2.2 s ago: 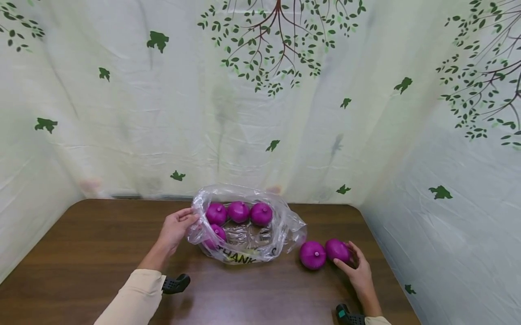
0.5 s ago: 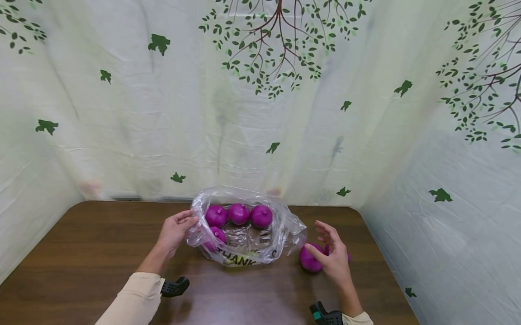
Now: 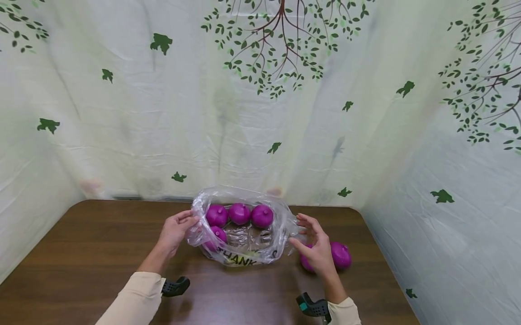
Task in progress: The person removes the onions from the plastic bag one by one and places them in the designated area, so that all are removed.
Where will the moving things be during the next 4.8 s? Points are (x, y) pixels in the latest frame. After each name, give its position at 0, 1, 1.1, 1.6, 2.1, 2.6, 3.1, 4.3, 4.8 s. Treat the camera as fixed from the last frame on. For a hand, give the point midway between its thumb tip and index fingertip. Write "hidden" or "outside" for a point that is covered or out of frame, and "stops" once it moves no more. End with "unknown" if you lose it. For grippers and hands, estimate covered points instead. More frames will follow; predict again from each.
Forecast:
right hand: (287, 227) (253, 227) (252, 226) (253, 224) (241, 225) (228, 228) (218, 230) (211, 233) (209, 236)

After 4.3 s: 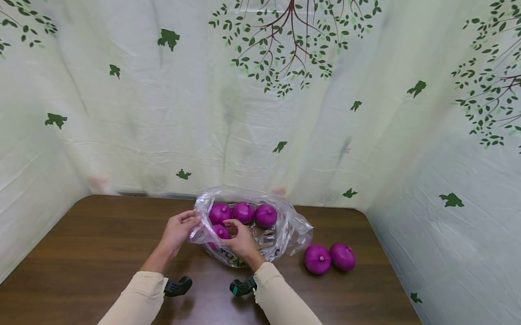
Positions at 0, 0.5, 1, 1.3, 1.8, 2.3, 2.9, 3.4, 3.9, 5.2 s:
purple onion: (219, 236) (218, 236) (220, 235) (222, 234) (227, 230) (239, 226) (247, 231) (257, 238) (272, 240) (310, 239)
right hand: (215, 232) (212, 234) (214, 234) (215, 233) (218, 228) (231, 224) (240, 228) (250, 235) (264, 237) (305, 236)

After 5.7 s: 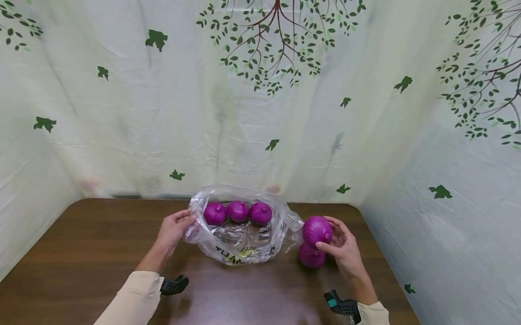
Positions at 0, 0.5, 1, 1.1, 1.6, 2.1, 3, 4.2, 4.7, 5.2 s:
purple onion: (317, 232) (330, 231) (340, 230) (341, 230) (352, 232) (360, 236) (364, 247) (362, 251) stops
right hand: (313, 230) (326, 228) (335, 227) (336, 227) (347, 228) (356, 232) (360, 243) (359, 247) stops

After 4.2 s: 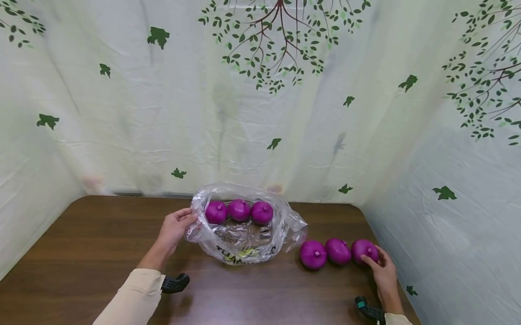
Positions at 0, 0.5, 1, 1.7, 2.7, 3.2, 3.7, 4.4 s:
right hand: (361, 247) (361, 248) (361, 248) (364, 246) (369, 248) (361, 244) (341, 237) (310, 235)

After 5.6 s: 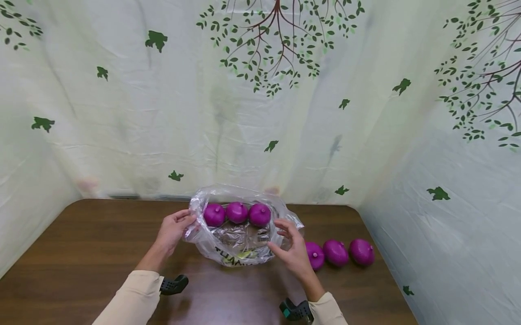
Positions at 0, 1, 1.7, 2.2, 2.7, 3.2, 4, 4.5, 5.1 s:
right hand: (264, 232) (253, 221) (252, 213) (251, 211) (251, 211) (249, 212) (248, 213) (245, 215) (243, 217)

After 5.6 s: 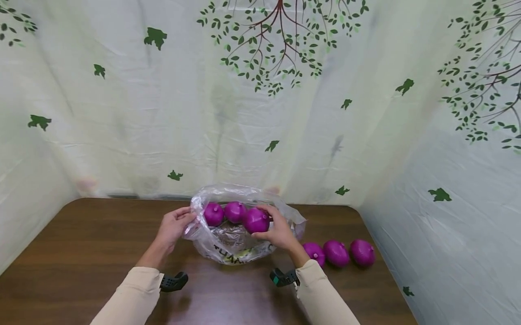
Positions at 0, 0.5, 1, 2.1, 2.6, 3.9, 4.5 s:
purple onion: (256, 221) (262, 227) (271, 237) (296, 259) (300, 267) (303, 284) (304, 282)
right hand: (247, 220) (253, 227) (262, 236) (289, 258) (292, 267) (293, 283) (293, 282)

